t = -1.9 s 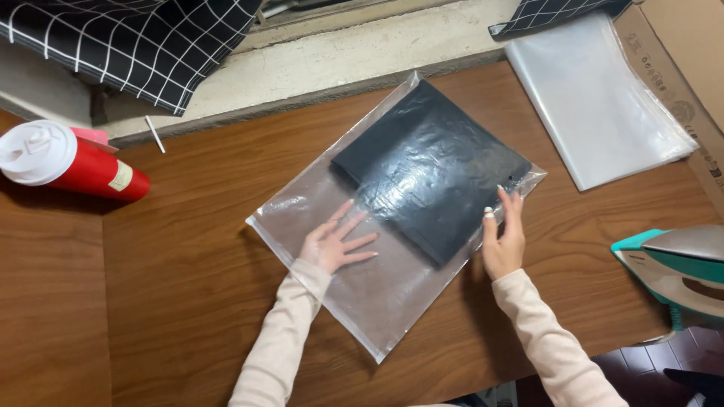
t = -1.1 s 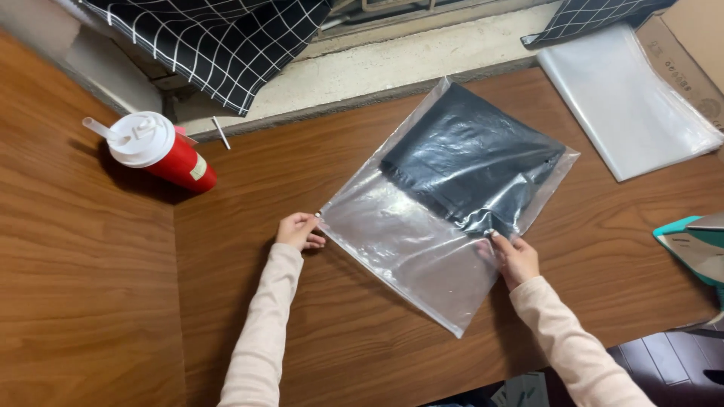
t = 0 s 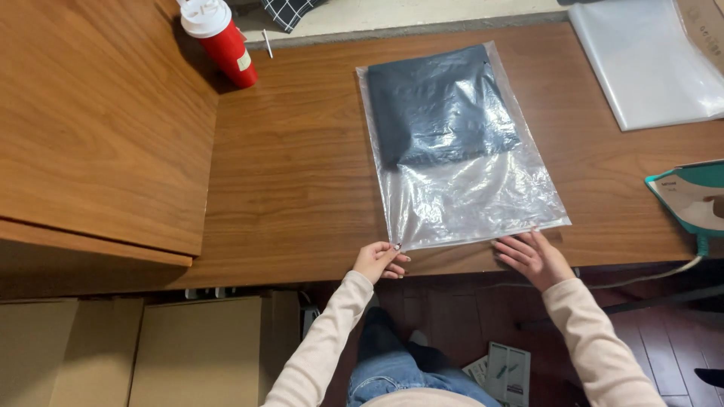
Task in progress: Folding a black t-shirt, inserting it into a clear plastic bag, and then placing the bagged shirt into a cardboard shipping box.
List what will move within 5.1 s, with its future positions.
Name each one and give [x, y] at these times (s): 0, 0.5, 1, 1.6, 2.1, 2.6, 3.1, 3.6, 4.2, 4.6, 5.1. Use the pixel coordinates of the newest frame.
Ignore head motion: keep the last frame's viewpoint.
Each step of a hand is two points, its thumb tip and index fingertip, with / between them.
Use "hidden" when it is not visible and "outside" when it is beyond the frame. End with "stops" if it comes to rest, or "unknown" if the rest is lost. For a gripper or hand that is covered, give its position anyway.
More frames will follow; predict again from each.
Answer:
black t-shirt in clear plastic bag: [452, 141] [457, 143] [456, 142] [449, 149] [423, 152] [413, 159] [383, 163] [373, 156] [378, 162] [374, 181] [350, 184]
left hand: [398, 249]/[398, 249] [397, 246]/[396, 249] [396, 239]/[397, 246] [386, 234]/[387, 243] [327, 224]/[324, 235] [365, 225]/[371, 236] [305, 217]/[309, 222] [290, 173]/[289, 163] [404, 222]/[404, 226] [352, 242]/[352, 244] [276, 220]/[277, 218]
right hand: [531, 228]/[513, 231] [412, 236]/[414, 244] [391, 240]/[397, 256] [396, 234]/[398, 248] [501, 241]/[506, 254] [453, 276]/[453, 282] [465, 215]/[461, 219] [493, 162]/[497, 168] [483, 238]/[482, 240] [514, 242]/[508, 244] [489, 195]/[484, 198]

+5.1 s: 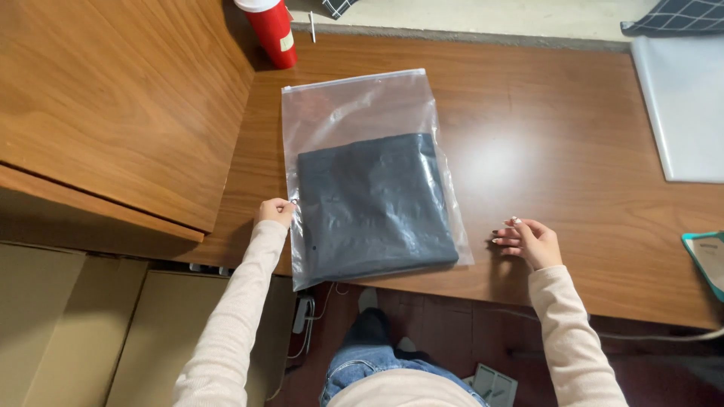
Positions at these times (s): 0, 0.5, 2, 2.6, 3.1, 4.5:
black t-shirt in clear plastic bag: [371, 183] [368, 177] [382, 182] [386, 173] [389, 172] [575, 230]
left hand: [291, 206]/[292, 205] [294, 155]/[294, 155] [271, 121]/[274, 128] [320, 117]/[317, 121] [320, 141]/[317, 143] [478, 207]/[477, 204]
right hand: [514, 220]/[508, 222] [450, 147]/[451, 144] [528, 160]/[530, 163] [485, 121]/[488, 129] [482, 147]/[490, 153] [652, 229]/[654, 222]

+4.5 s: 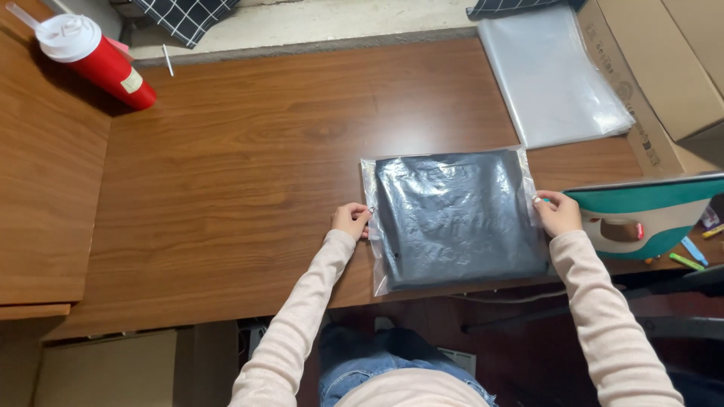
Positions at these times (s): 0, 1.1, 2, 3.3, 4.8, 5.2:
black t-shirt in clear plastic bag: [455, 219] [464, 234] stops
brown cardboard shipping box: outside outside outside outside [218, 378] [235, 340]
left hand: [369, 214]/[369, 210] outside outside outside outside outside
right hand: [534, 199]/[536, 192] [152, 310]/[168, 310] outside outside outside outside

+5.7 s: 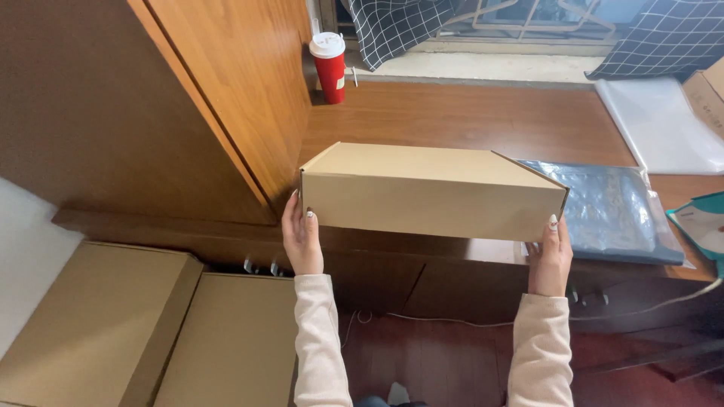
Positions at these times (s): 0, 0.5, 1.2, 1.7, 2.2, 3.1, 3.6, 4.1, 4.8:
brown cardboard shipping box: [432, 190] [437, 137] [436, 136] [428, 185] [431, 196] [443, 118] [442, 121] [432, 139] [433, 147]
left hand: [310, 212]/[292, 195] [321, 157]/[307, 139] [307, 139]/[308, 117] [311, 207]/[316, 201] [311, 205]/[319, 206] [342, 40]/[333, 10] [369, 63]/[367, 48] [363, 81]/[358, 74] [519, 147]/[512, 131]
right hand: [552, 221]/[558, 203] [549, 167]/[557, 151] [581, 155]/[566, 136] [575, 237]/[552, 228] [578, 239]/[544, 239] [593, 67]/[599, 36] [526, 76]/[531, 82] [503, 89]/[516, 97] [612, 151]/[609, 144]

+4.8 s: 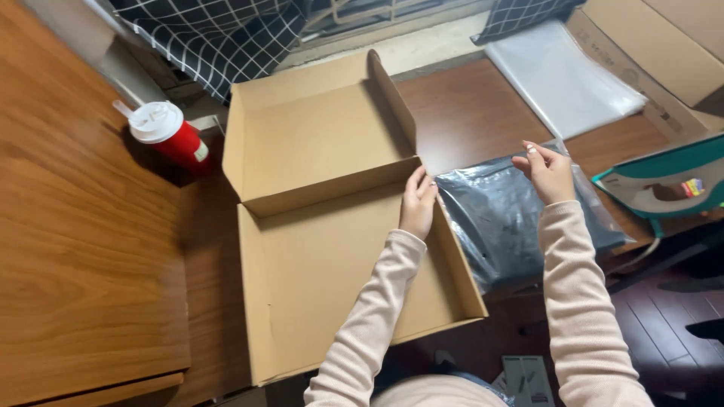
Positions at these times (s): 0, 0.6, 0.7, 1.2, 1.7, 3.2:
black t-shirt in clear plastic bag: [518, 218] [521, 213] [519, 212] [535, 211] [551, 210] [361, 252]
left hand: [433, 184]/[419, 163] [472, 220]/[443, 209] [471, 221]/[443, 211] [469, 227]/[443, 211] [485, 213]/[458, 185] [291, 250]/[274, 231]
right hand: [529, 151]/[524, 141] [589, 197]/[599, 195] [585, 200]/[593, 198] [601, 199]/[605, 199] [613, 187]/[612, 181] [434, 222]/[438, 215]

